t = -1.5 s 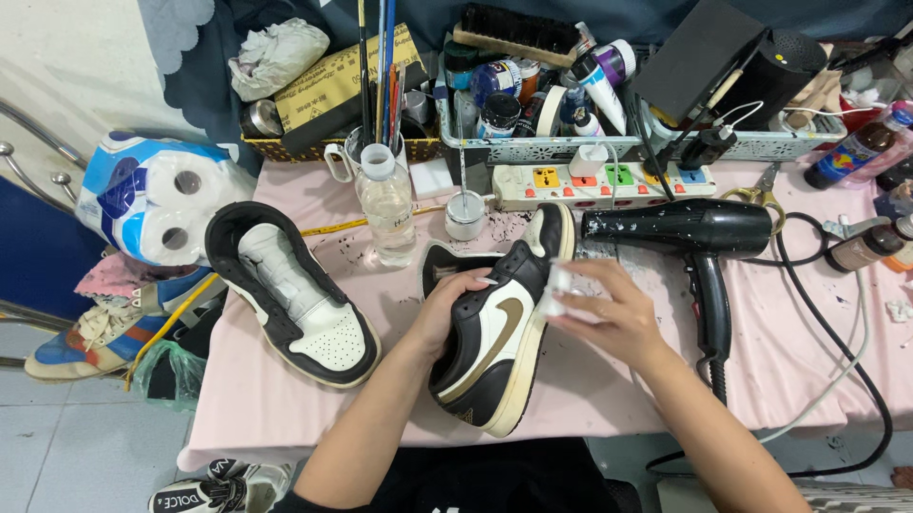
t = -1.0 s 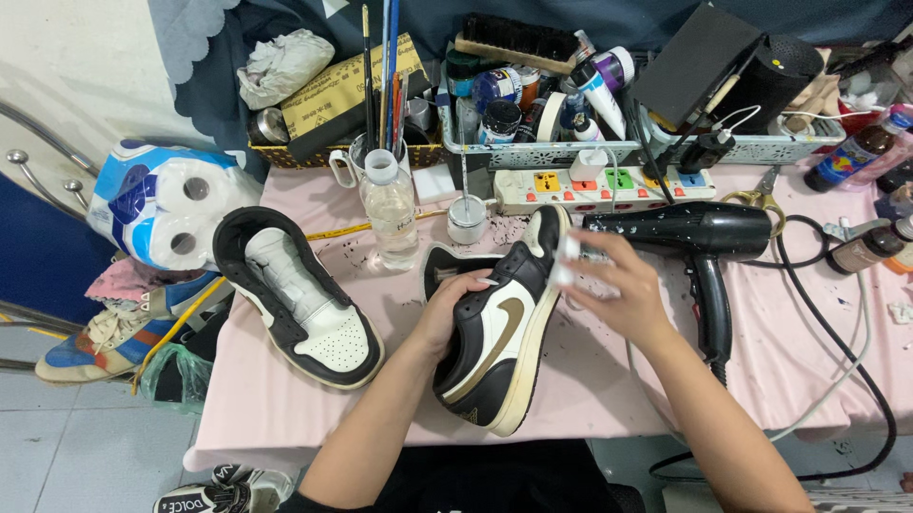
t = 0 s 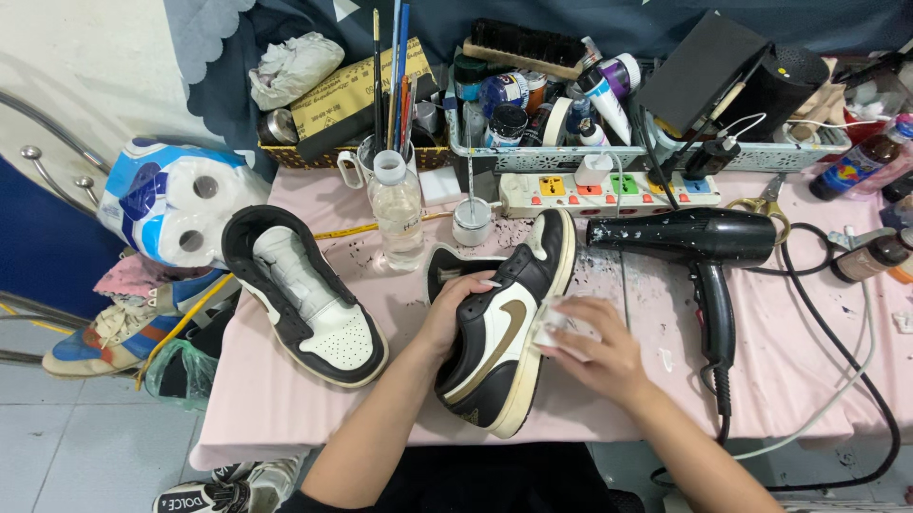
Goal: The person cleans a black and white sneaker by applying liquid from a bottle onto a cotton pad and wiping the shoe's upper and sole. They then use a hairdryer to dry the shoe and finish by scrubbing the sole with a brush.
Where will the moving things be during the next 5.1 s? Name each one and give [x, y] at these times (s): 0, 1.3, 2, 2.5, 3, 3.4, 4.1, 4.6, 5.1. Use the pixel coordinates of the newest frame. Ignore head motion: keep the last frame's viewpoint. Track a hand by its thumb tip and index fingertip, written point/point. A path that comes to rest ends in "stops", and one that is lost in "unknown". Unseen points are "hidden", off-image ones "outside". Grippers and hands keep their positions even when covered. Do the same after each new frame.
white cleaning pad: [546, 328] [544, 349] [549, 331] [549, 331] [540, 353] [534, 365] [539, 356] [523, 402] [538, 358]
right hand: [546, 338]/[556, 324] [537, 381]/[545, 361] [543, 361]/[553, 338] [541, 363]/[550, 340] [535, 390]/[545, 369] [526, 396]/[534, 377] [533, 396]/[543, 384] [525, 402]/[540, 391] [531, 395]/[544, 384]

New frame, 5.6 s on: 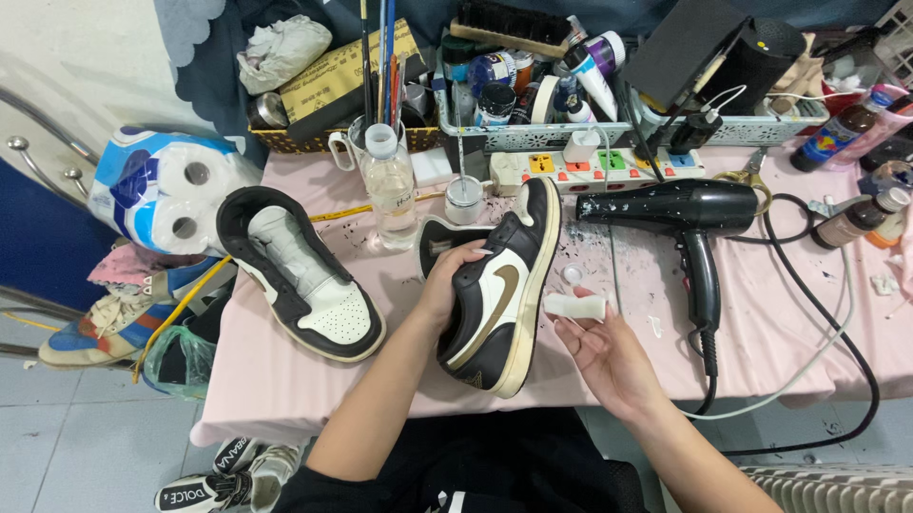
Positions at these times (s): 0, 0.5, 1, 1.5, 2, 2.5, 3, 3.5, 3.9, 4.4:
black and white sneaker with brown swoosh: [495, 291] [496, 292] [513, 303] [503, 302] [501, 301] [511, 300] [544, 302] [550, 297] stops
white cleaning pad: [575, 306] [641, 242] [501, 137] [434, 152] [432, 163] stops
clear plastic bottle: [389, 190] [389, 190] [389, 190] [389, 190] [389, 190] [389, 190] [389, 190] [397, 184] [398, 171] [396, 179]
white bottle cap: [571, 275] [571, 275] [571, 275] [571, 275] [571, 275] [571, 275] [637, 231] [470, 144] [381, 114] [368, 128]
left hand: [475, 256]/[499, 245] [474, 257]/[496, 245] [497, 273]/[520, 261] [492, 267]/[507, 255] [489, 266]/[505, 253] [496, 275]/[523, 257] [587, 291]/[567, 255] [433, 200]/[377, 148] [411, 186]/[367, 151] [415, 190]/[366, 150]
right hand: [612, 305]/[576, 294] [663, 240]/[656, 229] [498, 138]/[522, 140] [440, 158]/[449, 141] [440, 141]/[447, 122] [586, 286]/[596, 255] [630, 247]/[641, 219] [480, 163]/[463, 129] [398, 127]/[383, 104] [388, 140]/[359, 129]

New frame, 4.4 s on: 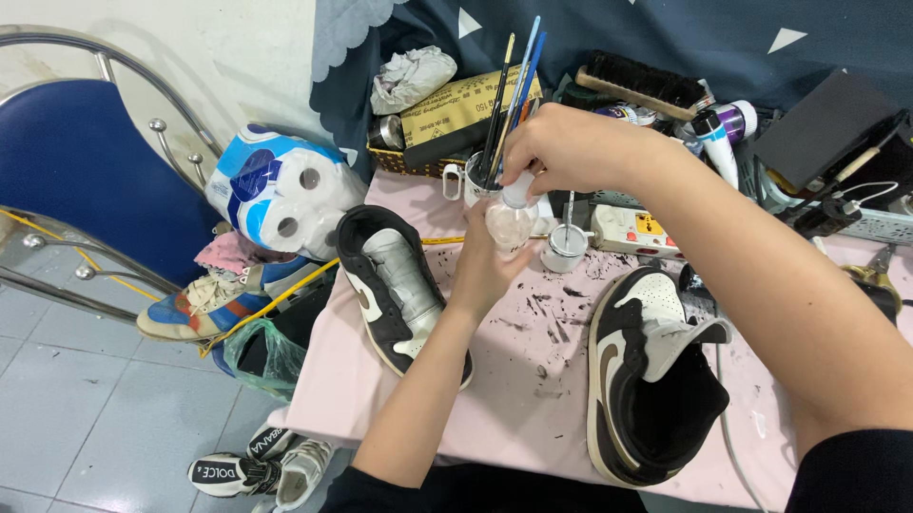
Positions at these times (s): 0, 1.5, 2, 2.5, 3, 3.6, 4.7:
black and white sneaker with brown swoosh: [653, 379] [653, 379] [653, 379] [653, 379] [653, 379] [649, 376] [624, 368]
clear plastic bottle: [508, 228] [546, 333] [480, 203] [417, 164] [435, 171] stops
white bottle cap: [518, 188] [584, 265] [495, 153] [403, 96] [426, 113] stops
black hairdryer: [860, 327] [860, 327] [860, 327] [860, 327] [860, 327] [842, 323] [884, 425]
left hand: [535, 247]/[493, 199] [572, 371]/[595, 313] [515, 204]/[472, 183] [443, 131]/[395, 120] [469, 153]/[409, 114] [673, 391]/[648, 393] [613, 395]/[587, 340]
right hand: [532, 202]/[506, 186] [596, 270]/[618, 260] [535, 173]/[572, 199] [729, 269]/[740, 290] [725, 364]/[715, 396] [800, 375]/[807, 369] [860, 483]/[890, 459]

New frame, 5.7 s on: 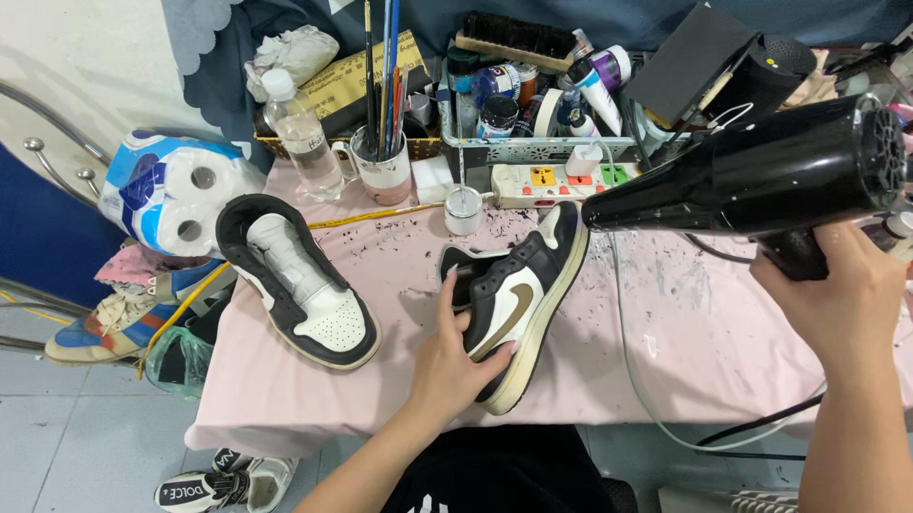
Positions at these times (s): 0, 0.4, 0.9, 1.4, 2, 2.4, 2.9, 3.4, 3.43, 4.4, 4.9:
black and white sneaker with brown swoosh: [514, 306] [517, 309] [527, 314] [518, 305] [547, 317] [550, 338] [553, 340] [555, 327] [556, 326] [558, 311] [522, 288]
black hairdryer: [778, 171] [722, 266] [785, 212] [804, 207] [771, 163] [683, 203] [684, 192] [775, 161] [776, 160] [805, 173] [714, 228]
left hand: [511, 347]/[444, 273] [489, 330]/[479, 325] [512, 359]/[491, 352] [540, 364]/[522, 363] [519, 411]/[510, 328] [498, 386]/[518, 346] [502, 391]/[518, 358] [500, 389]/[515, 356] [500, 390]/[515, 356] [504, 385]/[502, 336] [494, 348]/[461, 276]
right hand: [764, 256]/[797, 240] [737, 337]/[746, 305] [774, 290]/[801, 265] [805, 288]/[825, 269] [766, 247]/[786, 215] [725, 279]/[738, 236] [723, 275]/[736, 222] [789, 249]/[817, 207] [787, 251]/[813, 208] [783, 257]/[804, 251] [704, 277]/[744, 262]

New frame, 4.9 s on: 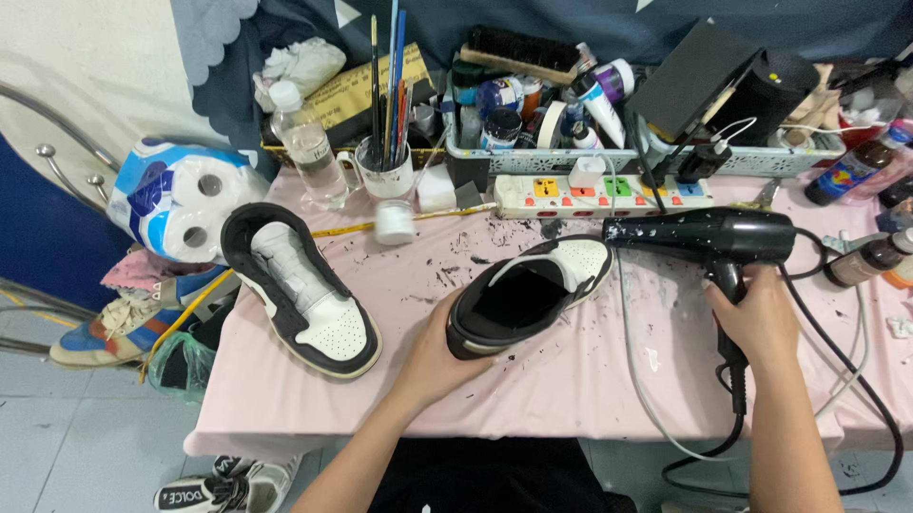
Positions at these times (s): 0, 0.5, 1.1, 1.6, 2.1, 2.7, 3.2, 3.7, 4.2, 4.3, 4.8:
black and white sneaker with brown swoosh: [525, 296] [522, 264] [523, 264] [516, 293] [485, 298] [479, 295] [489, 291] [492, 270] [491, 269] [490, 269] [485, 265]
black and yellow sandpaper piece: [472, 172] [472, 172] [472, 172] [472, 172] [459, 169] [463, 174] [539, 165] [570, 251] [537, 272] stops
left hand: [496, 357]/[463, 285] [447, 277]/[434, 250] [463, 295]/[438, 254] [493, 314]/[495, 291] [479, 305]/[482, 286] [476, 304]/[480, 277] [476, 298]/[480, 281] [478, 276]/[477, 258] [476, 278]/[470, 262] stops
right hand: [708, 286]/[748, 271] [612, 256]/[613, 239] [602, 255]/[618, 243] [582, 241]/[591, 217] [476, 185]/[455, 159] [475, 175]/[475, 165] [565, 179]/[570, 173] [584, 269]/[582, 249] [547, 292]/[551, 279] [542, 299]/[541, 284] [535, 302]/[529, 287]

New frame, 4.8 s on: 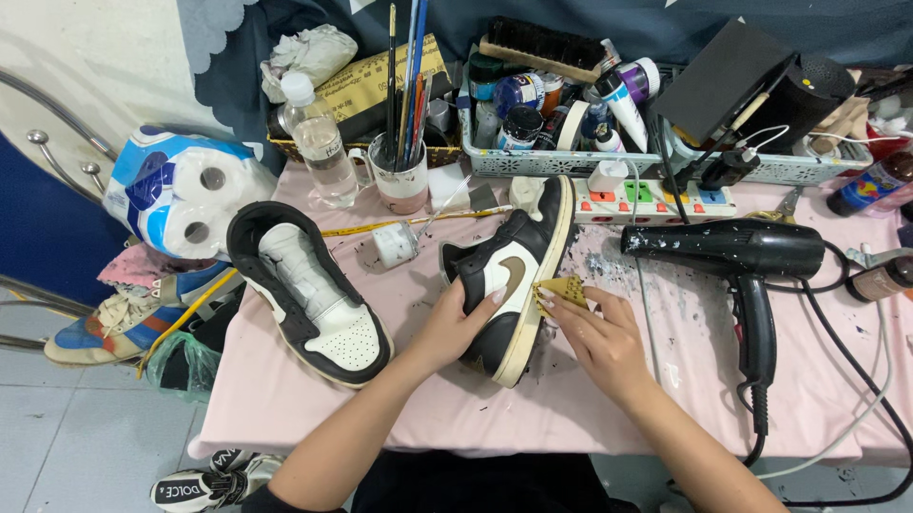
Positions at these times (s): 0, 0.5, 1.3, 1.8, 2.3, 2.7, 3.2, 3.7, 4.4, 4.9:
black and white sneaker with brown swoosh: [509, 282] [508, 283] [512, 287] [513, 284] [518, 285] [517, 282] [521, 285] [524, 284] [520, 283] [527, 306]
black and yellow sandpaper piece: [561, 294] [563, 306] [554, 329] [562, 309] [565, 295] [555, 340] [547, 329] [543, 367] [560, 318] [560, 328]
left hand: [498, 296]/[492, 274] [501, 296]/[495, 269] [503, 298]/[500, 272] [503, 297]/[498, 270] [501, 302]/[497, 274] [499, 296]/[495, 269] [505, 299]/[498, 269] [505, 296]/[501, 266] [506, 294]/[502, 267] [499, 311]/[492, 299]
right hand: [562, 324]/[557, 309] [560, 337]/[549, 324] [558, 336]/[555, 329] [571, 334]/[556, 333] [566, 318]/[560, 309] [556, 344]/[559, 339] [544, 366]/[534, 348] [566, 380]/[555, 364] [572, 333]/[564, 324] [575, 344]/[570, 334]

